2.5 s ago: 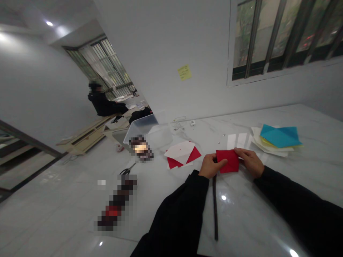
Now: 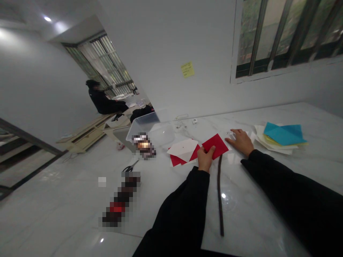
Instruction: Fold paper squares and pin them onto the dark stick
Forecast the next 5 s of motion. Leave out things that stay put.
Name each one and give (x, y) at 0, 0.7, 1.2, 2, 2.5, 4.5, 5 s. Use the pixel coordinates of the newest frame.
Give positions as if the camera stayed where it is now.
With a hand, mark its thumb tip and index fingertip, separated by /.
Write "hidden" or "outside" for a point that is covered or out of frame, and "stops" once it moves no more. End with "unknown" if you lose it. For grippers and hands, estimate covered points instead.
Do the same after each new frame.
folded red paper square: (215, 146) (212, 146) (207, 144) stops
left hand: (215, 146)/(213, 146) (213, 145)/(211, 144) (207, 143)/(205, 143) (208, 145)/(207, 145) stops
right hand: (227, 138)/(230, 130) (231, 134)/(229, 134) (233, 129)/(232, 128) (227, 134)/(227, 134) (230, 134)/(228, 134) unknown

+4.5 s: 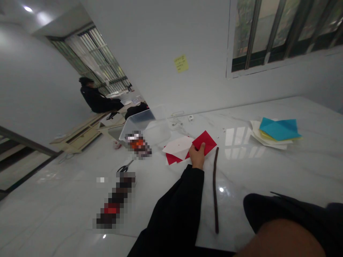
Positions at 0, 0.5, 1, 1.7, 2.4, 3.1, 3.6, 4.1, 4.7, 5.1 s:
folded red paper square: (204, 143) (203, 143) (202, 143) (201, 142) (202, 143) (204, 143) (213, 143) (222, 148) (223, 150) (224, 150)
small metal pin: hidden hidden hidden hidden (219, 136) (234, 143) (231, 145) (225, 148) (225, 150) (225, 151)
left hand: (204, 142)/(202, 142) (203, 142)/(202, 142) (201, 141)/(200, 141) (201, 141)/(198, 140) (202, 142)/(200, 142) (203, 142)/(202, 142) (213, 144)/(211, 142) (223, 148)/(222, 146) (225, 150)/(224, 147) (225, 150)/(224, 147)

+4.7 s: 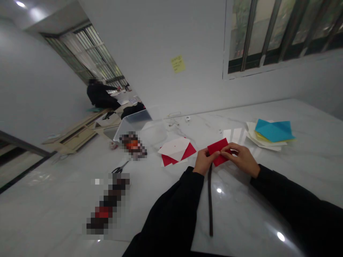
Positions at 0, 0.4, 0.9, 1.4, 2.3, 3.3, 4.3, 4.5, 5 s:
folded red paper square: (219, 152) (220, 152) (221, 154) (231, 143) (226, 154) (224, 157) stops
long dark stick: (210, 196) (210, 196) (210, 196) (208, 191) (204, 187) (201, 185) (204, 183) (203, 185) (203, 186)
left hand: (220, 152)/(219, 149) (220, 153)/(220, 149) (221, 153)/(219, 151) (213, 156)/(212, 151) (214, 150)/(213, 141) (217, 153)/(217, 147) (220, 159)/(222, 153) stops
right hand: (221, 153)/(222, 153) (221, 153)/(224, 140) (221, 154)/(219, 148) (231, 143)/(229, 142) (227, 155)/(225, 152) (227, 157)/(226, 156) (226, 157)/(226, 156) (226, 157)/(226, 156) (224, 158)/(220, 155)

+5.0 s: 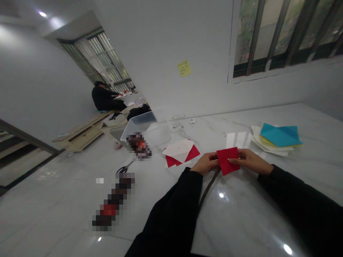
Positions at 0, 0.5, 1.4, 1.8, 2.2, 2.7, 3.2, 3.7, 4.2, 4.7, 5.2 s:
folded red paper square: (228, 160) (229, 160) (235, 148) (235, 147) (235, 147) (228, 142) (223, 137) (227, 141) (227, 140) (221, 137) (226, 140)
long dark stick: (208, 188) (209, 188) (210, 182) (211, 182) (210, 182) (211, 180) stops
small metal pin: hidden hidden hidden hidden hidden (228, 141) (223, 137) (228, 141) (228, 140) (221, 137) (226, 140)
left hand: (225, 164)/(227, 156) (225, 162)/(227, 155) (226, 163)/(227, 157) (225, 162)/(227, 156) (226, 162)/(226, 156) (222, 157)/(221, 151) (218, 153)/(217, 149) (220, 156)/(219, 152) (221, 156)/(219, 152) (217, 152)/(215, 149) (220, 156)/(218, 152)
right hand: (229, 161)/(225, 157) (229, 160)/(225, 159) (235, 148)/(231, 149) (234, 147)/(231, 148) (234, 147)/(231, 147) (237, 144)/(239, 140) (228, 153)/(233, 166) (235, 146)/(235, 141) (233, 148)/(233, 143) (232, 149)/(231, 155) (233, 149)/(234, 143)

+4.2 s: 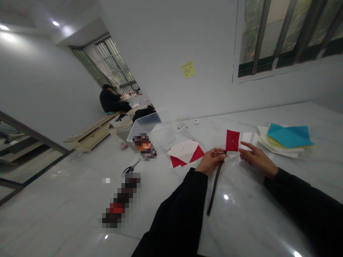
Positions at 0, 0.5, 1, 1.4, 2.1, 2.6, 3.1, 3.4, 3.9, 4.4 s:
folded red paper square: (233, 141) (226, 137) (231, 140) (230, 140) (233, 141) (236, 143) (232, 140) stops
small metal pin: (234, 141) (227, 137) (232, 140) (231, 140) (234, 141) (236, 143) (233, 140) (231, 140) (235, 143) (234, 141)
right hand: (239, 149)/(238, 143) (238, 150)/(237, 156) (239, 149)/(239, 143) (240, 149)/(244, 158) (244, 145)/(244, 147) (243, 146)/(242, 142) (241, 147)/(240, 151) (240, 149)/(236, 154) (242, 146)/(244, 140) (243, 146)/(243, 141)

